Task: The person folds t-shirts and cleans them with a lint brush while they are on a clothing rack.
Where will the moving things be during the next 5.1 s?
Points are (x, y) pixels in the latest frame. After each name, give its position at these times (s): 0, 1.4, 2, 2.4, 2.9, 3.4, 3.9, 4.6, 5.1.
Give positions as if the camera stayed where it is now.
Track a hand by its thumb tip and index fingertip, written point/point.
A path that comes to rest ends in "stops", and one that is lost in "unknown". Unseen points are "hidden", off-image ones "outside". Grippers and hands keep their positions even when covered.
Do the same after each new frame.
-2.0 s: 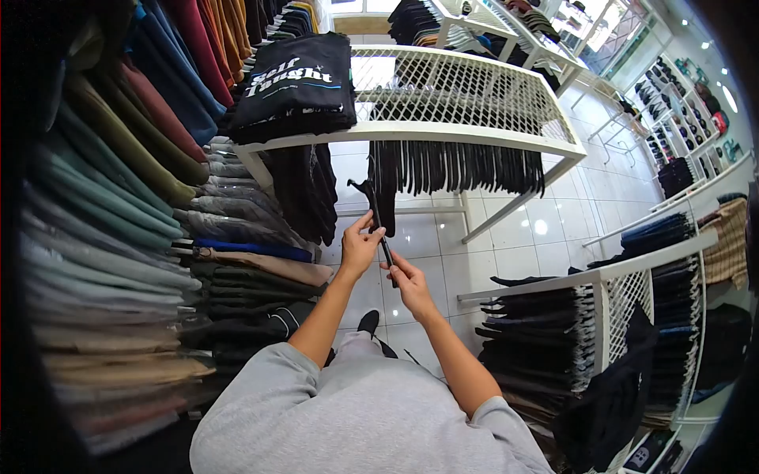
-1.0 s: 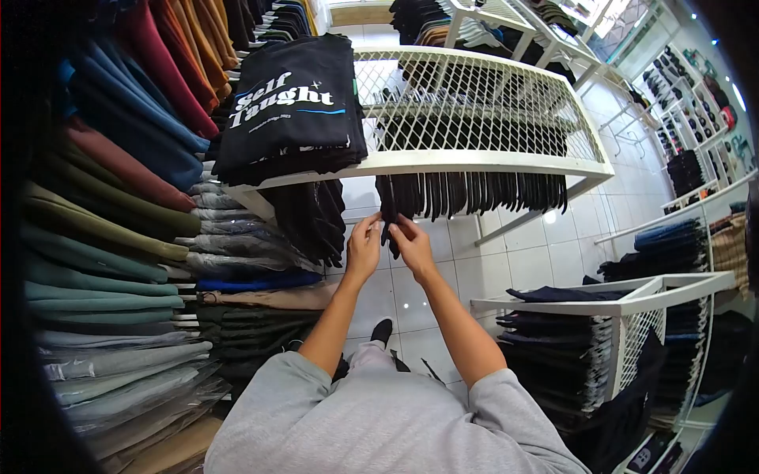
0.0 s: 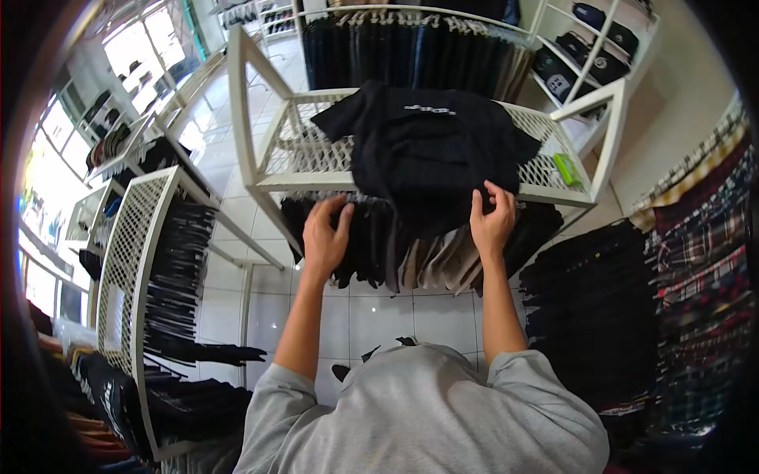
black "Sains Fiction" t-shirt: (429, 154) (429, 157) (425, 173) (425, 146) (407, 140) (332, 232) (315, 258) (336, 279) (314, 250)
left hand: (351, 208)/(344, 197) (386, 103)/(378, 105) (381, 91)/(368, 95) (378, 52)/(373, 55) (300, 39)/(290, 38) (125, 243)/(118, 239) (193, 325)/(180, 323) (229, 184)/(235, 143) (208, 273)/(210, 159)
right hand: (477, 192)/(486, 182) (498, 120)/(498, 120) (462, 99)/(467, 103) (472, 76)/(475, 76) (504, 53)/(502, 50) (407, 53)/(405, 45) (397, 110)/(397, 101) (488, 262)/(459, 238) (366, 135)/(355, 125)

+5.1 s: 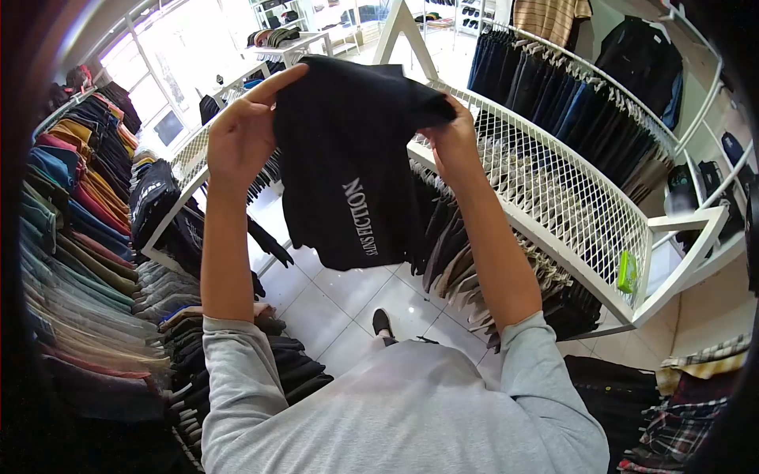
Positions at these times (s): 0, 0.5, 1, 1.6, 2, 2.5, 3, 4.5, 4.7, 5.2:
black "Sains Fiction" t-shirt: (350, 166) (429, 191) (471, 179) (460, 216) (472, 215) (490, 189) (492, 194) (471, 173) (477, 172) (477, 191)
left hand: (261, 98)/(299, 62) (432, 85)/(432, 93) (515, 66)/(513, 61) (427, 44)/(434, 49) (412, 31)/(417, 35) (436, 63)/(436, 63) (444, 127)/(440, 124) (403, 44)/(409, 51) (395, 24)/(405, 30) (386, 25)/(395, 31)
right hand: (418, 103)/(415, 94) (458, 178)/(466, 162) (447, 244)/(455, 228) (519, 301)/(519, 287) (576, 295)/(587, 293) (590, 202)/(597, 200) (553, 227)/(572, 239) (653, 240)/(645, 246) (679, 252)/(674, 251) (669, 264)/(666, 257)

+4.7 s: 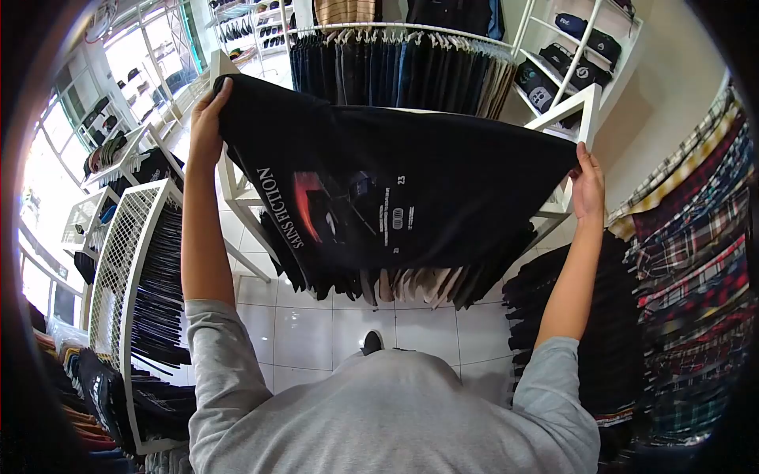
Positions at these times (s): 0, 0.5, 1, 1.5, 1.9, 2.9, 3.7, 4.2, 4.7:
black "Sains Fiction" t-shirt: (382, 190) (387, 207) (394, 161) (392, 189) (396, 177) (382, 192) (376, 190) (374, 188) (376, 181)
left hand: (229, 81)/(239, 83) (220, 87)/(229, 89) (252, 38)/(244, 41) (324, 77)/(318, 82) (314, 67)/(315, 73) (309, 157)/(302, 147) (284, 129)/(284, 127) (306, 140)/(297, 132) (307, 125)/(304, 113)
right hand: (581, 146)/(576, 148) (577, 160)/(570, 155) (563, 108)/(558, 115) (475, 102)/(480, 111) (485, 109)/(492, 108) (351, 137)/(357, 130) (343, 142)/(344, 142) (343, 140)/(343, 139) (332, 127)/(338, 112)

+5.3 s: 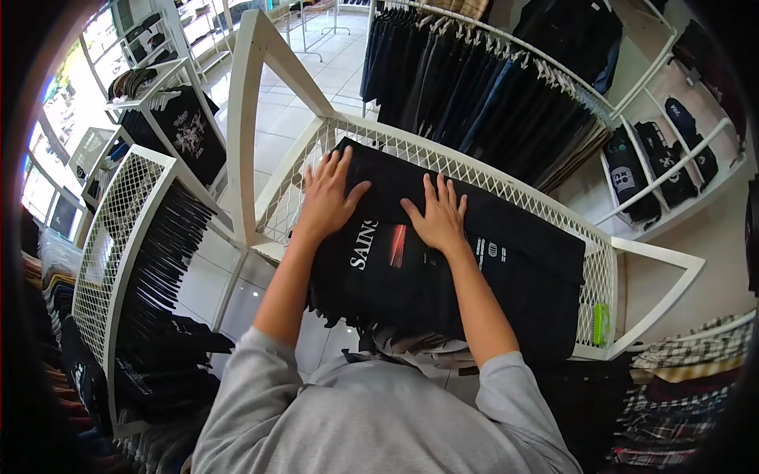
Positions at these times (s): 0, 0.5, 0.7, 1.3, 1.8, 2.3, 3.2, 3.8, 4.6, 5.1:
black "Sains Fiction" t-shirt: (441, 261) (441, 261) (441, 261) (454, 271) (469, 237) (434, 237) (420, 223) (491, 248) (511, 260) (481, 239)
left hand: (369, 187)/(349, 153) (335, 302)/(326, 289) (352, 324)/(347, 313) (316, 362)/(323, 357) (372, 126)/(375, 133) (314, 254)/(296, 231) (298, 226)/(298, 214) (471, 283)/(479, 271) (572, 323)/(574, 314) (465, 248)/(464, 255)
right hand: (406, 202)/(433, 175) (526, 338)/(534, 332) (551, 355)/(564, 354) (561, 360)/(561, 356) (599, 274)/(598, 274) (442, 203)/(457, 193) (429, 182)/(430, 176) (555, 295)/(567, 283) (573, 245)/(577, 239) (551, 168)/(538, 166)

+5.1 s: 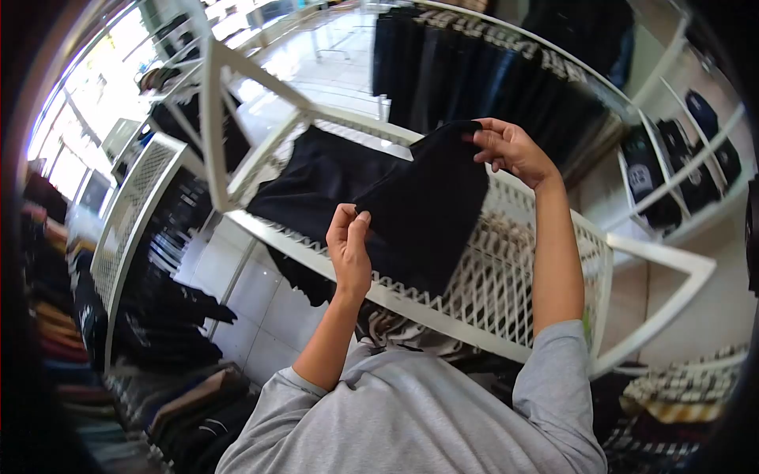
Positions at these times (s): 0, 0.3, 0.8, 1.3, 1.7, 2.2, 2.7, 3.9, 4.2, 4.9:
black "Sains Fiction" t-shirt: (391, 207) (340, 195) (321, 192) (316, 188) (321, 189) (293, 118) (325, 204) (342, 257) (341, 258) (195, 353)
left hand: (363, 212)/(362, 219) (267, 192)/(268, 202) (256, 209)/(246, 199) (263, 198)/(253, 201) (253, 186)/(244, 188) (243, 188)/(223, 168) (307, 281)/(298, 264) (307, 285)/(303, 268) (314, 289)/(305, 275) (184, 372)/(186, 344)
right hand: (475, 131)/(468, 133) (343, 109)/(348, 111) (313, 129)/(325, 127) (315, 125)/(322, 121) (308, 112)/(313, 107) (398, 92)/(391, 70) (412, 213)/(403, 204) (371, 203)/(381, 186) (364, 206)/(376, 195) (196, 326)/(200, 294)

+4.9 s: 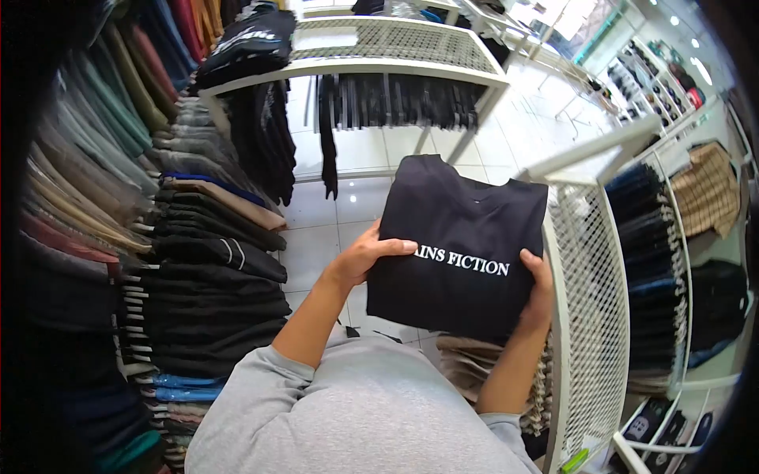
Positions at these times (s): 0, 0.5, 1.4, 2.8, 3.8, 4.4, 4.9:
black "Sains Fiction" t-shirt: (457, 251) (293, 161) (252, 42) (260, 56) (253, 44) stops
left hand: (412, 245)/(413, 216) (225, 159)/(241, 146) (223, 13)/(230, 21) (253, 18)/(248, 15) (248, 42)/(244, 31) (282, 155)/(272, 141) (311, 149)/(305, 141)
right hand: (526, 255)/(519, 226) (341, 130)/(350, 116) (282, 8)/(289, 15) (262, 18)/(277, 10) (260, 42)/(273, 32) (302, 136)/(307, 127) (333, 130)/(334, 128)

